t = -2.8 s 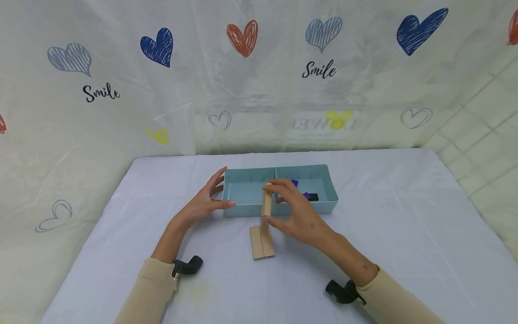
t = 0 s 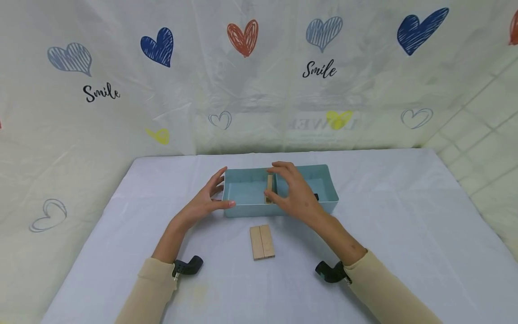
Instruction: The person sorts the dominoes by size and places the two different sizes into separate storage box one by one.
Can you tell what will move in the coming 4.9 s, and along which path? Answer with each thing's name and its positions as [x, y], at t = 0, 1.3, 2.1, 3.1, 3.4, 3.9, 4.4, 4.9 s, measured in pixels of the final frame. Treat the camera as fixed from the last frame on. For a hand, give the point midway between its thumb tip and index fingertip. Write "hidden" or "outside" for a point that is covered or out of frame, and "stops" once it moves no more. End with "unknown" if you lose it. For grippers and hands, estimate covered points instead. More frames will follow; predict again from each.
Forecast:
right hand: [273, 183] [275, 204] [273, 216] [273, 237] [271, 242] stops

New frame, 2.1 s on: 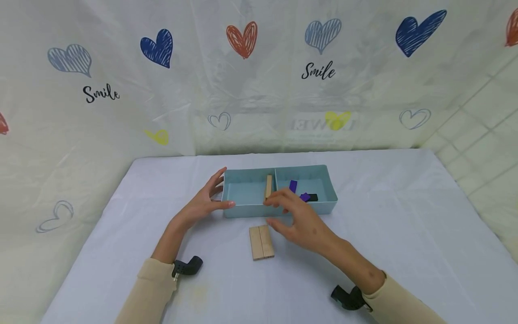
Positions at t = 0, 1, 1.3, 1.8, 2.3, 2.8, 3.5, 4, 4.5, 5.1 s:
plain wooden domino block: [266, 241] [266, 241] [266, 241] [266, 242] [266, 242] [266, 239] [264, 231] [262, 223] [262, 214] [261, 202]
right hand: [272, 217] [272, 237] [270, 242] [270, 246] [271, 247] [270, 244] [268, 237] [267, 230] [267, 222] [266, 209]

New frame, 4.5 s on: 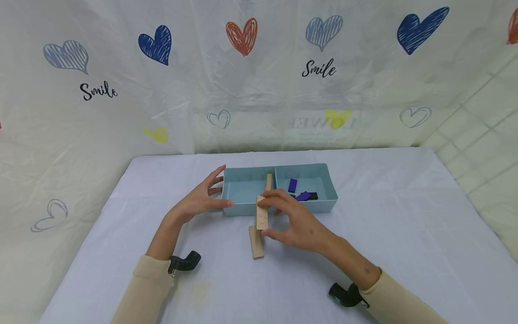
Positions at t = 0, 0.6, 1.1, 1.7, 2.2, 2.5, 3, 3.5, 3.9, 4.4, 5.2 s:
plain wooden domino block: [262, 213] [261, 201] [260, 194] [260, 189] [258, 185] [257, 183] [255, 182] [253, 180] [247, 190] stops
right hand: [267, 221] [266, 208] [265, 202] [264, 196] [262, 192] [261, 189] [260, 187] [258, 186] [260, 181] [261, 186] [259, 210]

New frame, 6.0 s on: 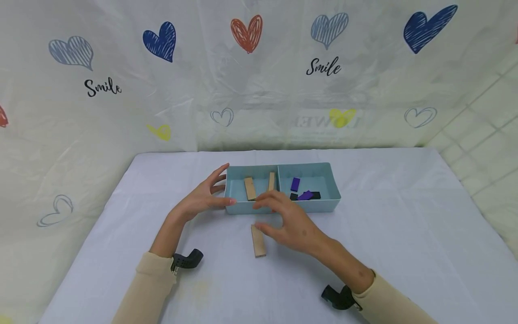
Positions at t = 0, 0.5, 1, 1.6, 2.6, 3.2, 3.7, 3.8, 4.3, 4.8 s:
plain wooden domino block: [258, 240] [258, 240] [258, 240] [258, 240] [258, 241] [256, 237] [253, 232] [254, 231] [253, 224] [253, 214]
right hand: [261, 220] [260, 226] [260, 229] [259, 238] [261, 248] [259, 243] [256, 238] [256, 236] [256, 229] [257, 219]

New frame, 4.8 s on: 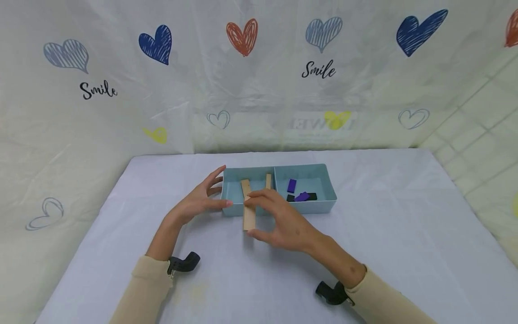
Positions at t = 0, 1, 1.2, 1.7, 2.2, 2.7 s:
plain wooden domino block: [249, 216] [252, 195] [252, 192] [252, 186] [254, 180] hidden
right hand: [253, 221] [255, 199] [255, 197] [255, 190] [258, 182] unknown

